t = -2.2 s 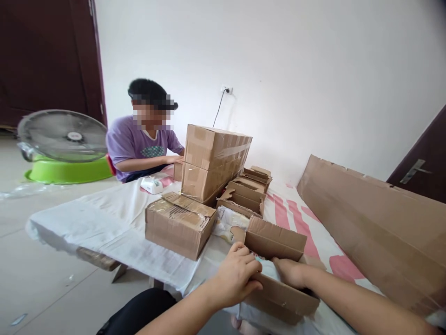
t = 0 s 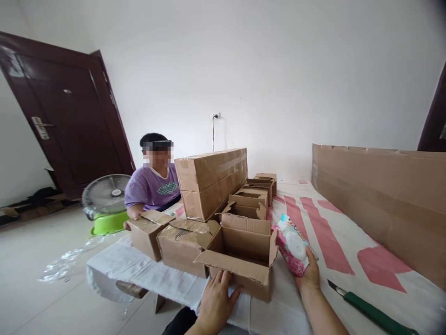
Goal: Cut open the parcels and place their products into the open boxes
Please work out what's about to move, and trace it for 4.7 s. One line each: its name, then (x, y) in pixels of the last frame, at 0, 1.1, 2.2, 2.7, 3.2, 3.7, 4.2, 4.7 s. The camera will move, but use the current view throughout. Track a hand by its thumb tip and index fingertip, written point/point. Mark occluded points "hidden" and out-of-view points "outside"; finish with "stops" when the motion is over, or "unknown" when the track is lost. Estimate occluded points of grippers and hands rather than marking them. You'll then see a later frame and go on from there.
open cardboard box with printed flap: (239, 256) (256, 214) (250, 214) stops
pack of wet wipes: (293, 246) (280, 249) (243, 235) stops
small taped parcel with torn top: (187, 245) (187, 245) (187, 245) (187, 245) (187, 245) (190, 250) (261, 278) (273, 282)
small taped cardboard parcel: (148, 233) (148, 233) (148, 233) (148, 233) (155, 227) (154, 229) (163, 250) (177, 261)
left hand: (235, 288)/(233, 282) (255, 234)/(251, 232) (258, 244)/(259, 227) (239, 240)/(239, 226) (169, 227)/(163, 225) (171, 229)/(163, 225) (143, 272)/(146, 238) (143, 277)/(161, 252)
right hand: (305, 245)/(301, 239) (293, 246)/(288, 243) (282, 253)/(280, 252) (274, 263)/(273, 266) (269, 263)/(270, 264) (193, 284)/(216, 233) (282, 299)/(298, 255) (295, 311)/(314, 272)

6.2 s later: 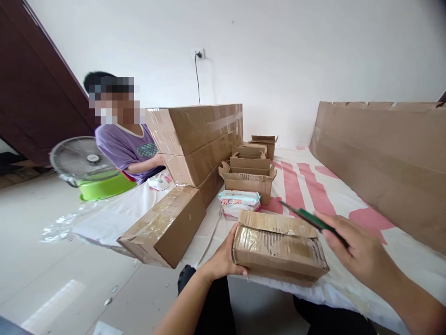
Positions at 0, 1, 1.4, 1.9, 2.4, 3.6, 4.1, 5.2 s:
green utility knife: (315, 222) (327, 249) (342, 257) (381, 252) (362, 265) hidden hidden (373, 278)
right hand: (326, 232)/(314, 216) (344, 259)/(327, 249) (371, 275)/(342, 256) (383, 258)/(375, 246) (353, 253)/(350, 251) (311, 233)/(304, 234) (310, 228)/(310, 237) (336, 267)/(330, 254)

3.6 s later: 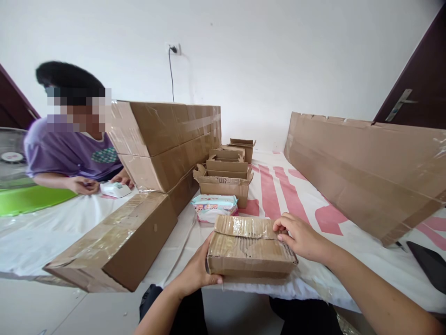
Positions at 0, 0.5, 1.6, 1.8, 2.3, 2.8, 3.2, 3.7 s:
small taped parcel with torn top: (251, 248) (251, 249) (255, 253) (253, 253) (255, 253) (254, 257) (256, 251) (230, 225)
yellow snack box: hidden hidden hidden hidden (270, 245) (270, 245) (250, 245) (264, 195)
right hand: (283, 233)/(277, 235) (282, 229)/(282, 237) (304, 262)/(299, 251) (284, 267)/(278, 251) (277, 275)/(274, 257) (271, 247)/(260, 243) (264, 255)/(260, 240) (281, 194)/(283, 178)

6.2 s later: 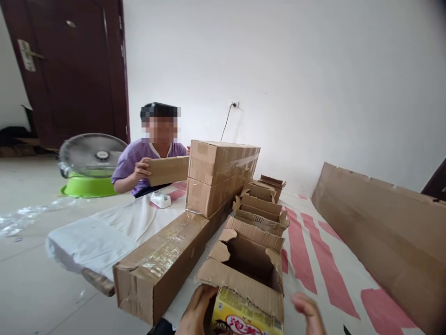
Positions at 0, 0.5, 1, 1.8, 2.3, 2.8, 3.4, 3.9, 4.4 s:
small taped parcel with torn top: (247, 265) (252, 252) (252, 235) (250, 222) stops
yellow snack box: (245, 318) (252, 292) (256, 272) (250, 255) (249, 256) (243, 259) (236, 249) (236, 247) (232, 246)

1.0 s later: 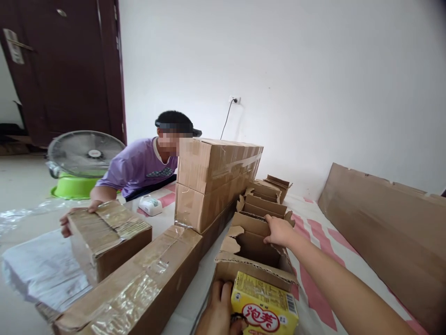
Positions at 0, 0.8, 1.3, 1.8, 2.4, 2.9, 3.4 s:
small taped parcel with torn top: (256, 253) (254, 237) stops
yellow snack box: (263, 307) (254, 280) (251, 279) (244, 283) (233, 271) (230, 270) (226, 267)
left hand: (233, 324)/(235, 289) (232, 284)/(232, 263) (240, 283)/(231, 260) (236, 281)/(226, 263) (219, 271)/(205, 249) (225, 273)/(212, 248) (218, 271)/(205, 249)
right hand: (265, 243)/(265, 223) (262, 208)/(265, 207) unknown

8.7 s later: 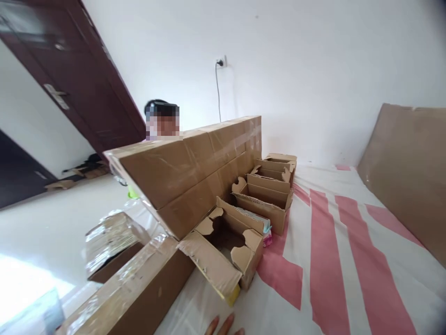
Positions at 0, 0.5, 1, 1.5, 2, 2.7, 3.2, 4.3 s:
small taped cardboard parcel: (132, 298) (132, 298) (132, 298) (132, 298) outside outside outside outside

